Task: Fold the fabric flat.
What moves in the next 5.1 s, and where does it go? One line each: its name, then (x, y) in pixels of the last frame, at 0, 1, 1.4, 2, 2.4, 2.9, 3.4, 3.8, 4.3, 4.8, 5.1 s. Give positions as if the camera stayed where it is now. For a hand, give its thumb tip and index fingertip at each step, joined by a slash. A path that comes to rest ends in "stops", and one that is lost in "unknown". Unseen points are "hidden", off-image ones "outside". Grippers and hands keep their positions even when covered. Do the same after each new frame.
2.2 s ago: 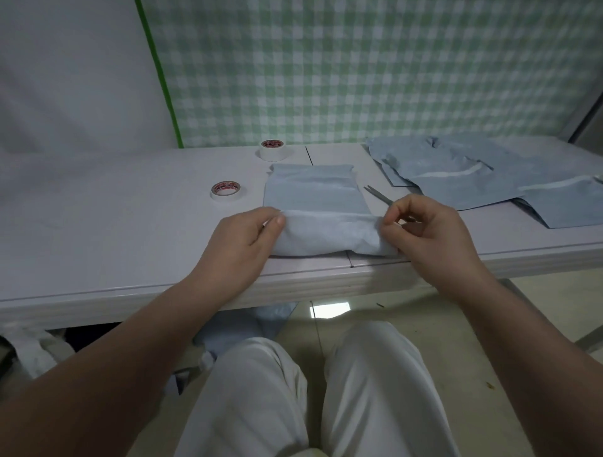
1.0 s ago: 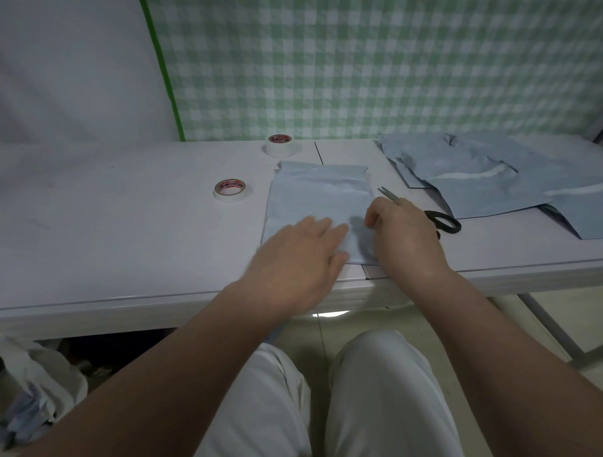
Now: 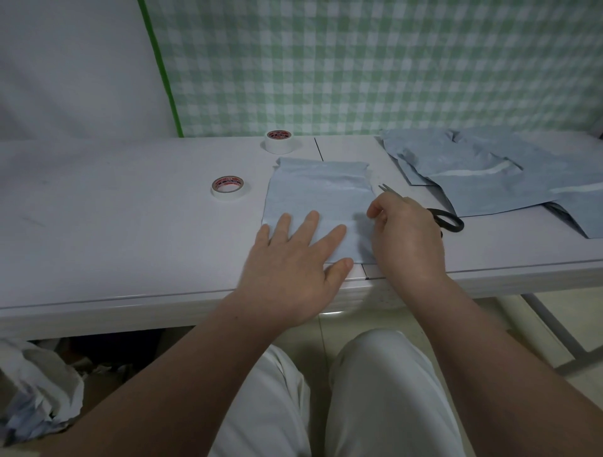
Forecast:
left hand: (350, 258)/(343, 219) (308, 242)/(304, 209) (271, 238)/(260, 210) (280, 243)/(306, 209) (343, 292)/(336, 231) (333, 324)/(345, 254) (352, 326)/(364, 258) (339, 312)/(341, 259) (285, 293)/(290, 259) (271, 296)/(266, 266) (266, 307)/(269, 263)
right hand: (394, 220)/(374, 208) (347, 243)/(352, 241) (347, 245)/(352, 234) (351, 246)/(356, 238) (357, 257)/(350, 240) (320, 289)/(348, 263) (338, 286)/(368, 264) (341, 287)/(369, 264) (343, 289)/(367, 265) (314, 286)/(335, 264) (277, 284)/(297, 267)

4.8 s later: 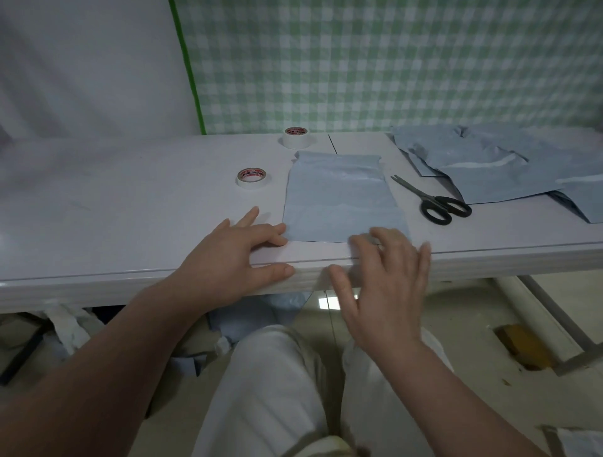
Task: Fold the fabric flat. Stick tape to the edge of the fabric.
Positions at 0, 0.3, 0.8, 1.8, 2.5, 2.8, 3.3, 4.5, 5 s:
thin white tape roll: (252, 178) (252, 178) (252, 178) (266, 167) (338, 131) (334, 136) (333, 139) (334, 144) (345, 149)
left hand: (296, 269)/(291, 244) (295, 275)/(294, 241) (292, 272)/(293, 237) (259, 168)/(257, 173) (337, 155)/(337, 148) (325, 131)/(324, 124) (321, 131)/(329, 127) (319, 137)/(321, 145) (316, 127)/(319, 130)
right hand: (335, 262)/(352, 244) (302, 259)/(318, 247) (388, 246)/(392, 252) (385, 163)/(378, 169) (324, 135)/(323, 140) (329, 146)/(323, 147) (328, 141)/(327, 156) (336, 130)/(331, 149) (331, 131)/(358, 153)

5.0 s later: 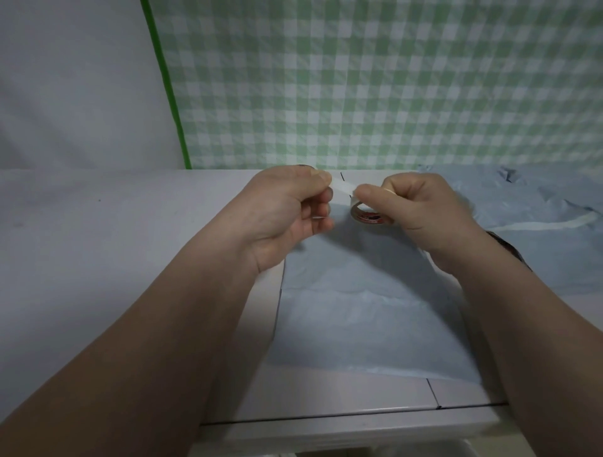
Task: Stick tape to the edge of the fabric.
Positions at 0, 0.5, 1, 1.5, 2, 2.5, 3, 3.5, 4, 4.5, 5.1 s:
thin white tape roll: (370, 209) (380, 224) (380, 273) (376, 283) (366, 286) (366, 285) (367, 285) (366, 283) (368, 284) (382, 275) (396, 287)
left hand: (330, 178)/(335, 184) (309, 191)/(311, 194) (305, 249)/(307, 259) (287, 260)/(290, 276) (281, 273)/(281, 282) (282, 277)/(285, 284) (273, 277)/(275, 288) (336, 294)/(346, 246) (357, 316)/(327, 256) stops
right hand: (352, 184)/(390, 216) (359, 199)/(397, 221) (349, 246)/(408, 266) (347, 258)/(370, 281) (349, 244)/(370, 289) (347, 248)/(363, 286) (344, 251)/(361, 285) (342, 247)/(352, 278) (354, 241)/(375, 281) (349, 239)/(379, 261) (364, 261)/(388, 279)

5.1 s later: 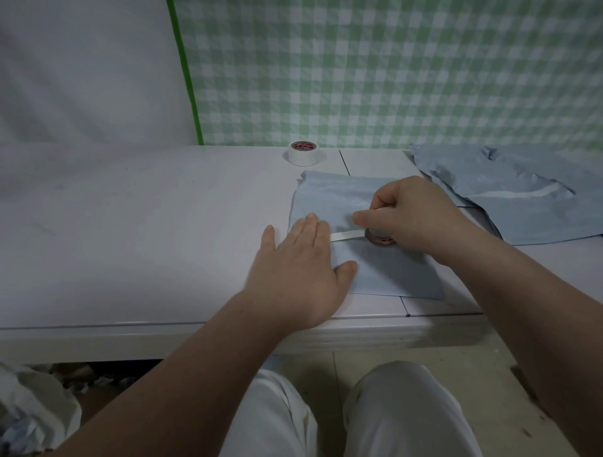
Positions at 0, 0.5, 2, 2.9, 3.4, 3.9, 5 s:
thin white tape roll: (381, 235) (371, 221) (382, 226) (403, 234) stops
left hand: (349, 255)/(323, 213) (351, 255)/(324, 213) (372, 256)/(359, 221) (373, 256)/(361, 220) (372, 256)/(377, 224) (379, 260)/(385, 233) (351, 242)/(341, 192)
right hand: (355, 215)/(374, 228) (364, 224)/(370, 229) (390, 223)/(379, 213) (413, 218)/(385, 209) (413, 230)/(385, 216) (416, 236)/(380, 213) (416, 239)/(382, 213)

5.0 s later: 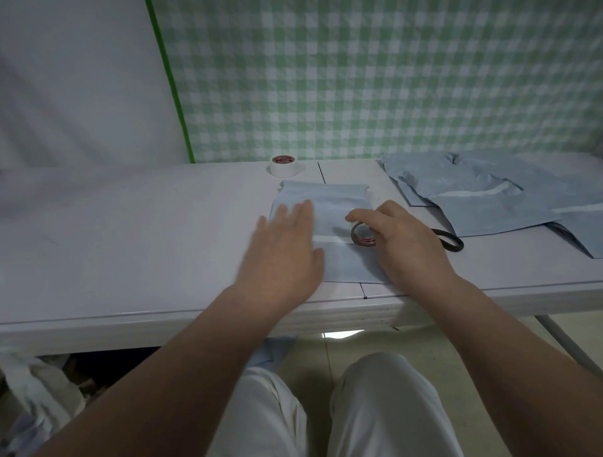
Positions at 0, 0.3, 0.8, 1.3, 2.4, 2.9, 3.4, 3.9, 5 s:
light blue fabric piece: (327, 232) (327, 232) (325, 222) (320, 225) (304, 221) (304, 224) (306, 226) stops
thin white tape roll: (365, 234) (365, 232) (366, 229) (385, 226) (363, 233) (361, 235) (381, 237) (385, 244) (376, 231)
left hand: (317, 239)/(309, 197) (362, 254)/(347, 197) (366, 259)/(347, 223) (366, 258)/(344, 225) (336, 258)/(344, 230) (340, 259)/(348, 229) (344, 260)/(348, 232) (345, 260)/(355, 233) (367, 265)/(370, 237)
right hand: (377, 235)/(347, 214) (371, 230)/(347, 206) (377, 225)/(363, 209) (399, 217)/(376, 202) (367, 232)/(357, 208) (366, 233)/(353, 211) (366, 221)/(372, 219) (367, 218)/(370, 226) (363, 215)/(374, 225)

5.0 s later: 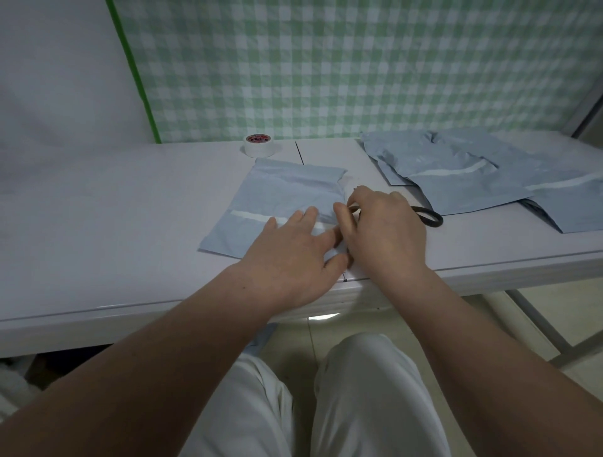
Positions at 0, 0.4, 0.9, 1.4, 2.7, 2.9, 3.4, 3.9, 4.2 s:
light blue fabric piece: (285, 206) (282, 205) (277, 203) (278, 213) (282, 205) (286, 210) (270, 196) stops
thin white tape roll: (355, 211) (354, 211) (353, 212) (353, 212) (353, 212) (353, 213) (358, 204) (329, 203) (324, 209)
black-handled scissors: (425, 216) (425, 216) (425, 216) (425, 216) (425, 216) (425, 216) (425, 216) (394, 214) (396, 213)
left hand: (346, 247)/(349, 218) (344, 245)/(343, 218) (322, 234)/(325, 213) (256, 220)/(257, 210) (288, 231)/(295, 211) (258, 226)/(263, 206) (342, 221)/(355, 183) (316, 207)/(320, 201) (311, 209)/(313, 209)
right hand: (342, 195)/(353, 205) (347, 201)/(355, 211) (347, 204)/(355, 213) (347, 205)/(357, 213) (346, 204)/(354, 213) (345, 204)/(352, 212) (334, 199)/(354, 196) (415, 215)/(410, 216) (409, 217)/(414, 213)

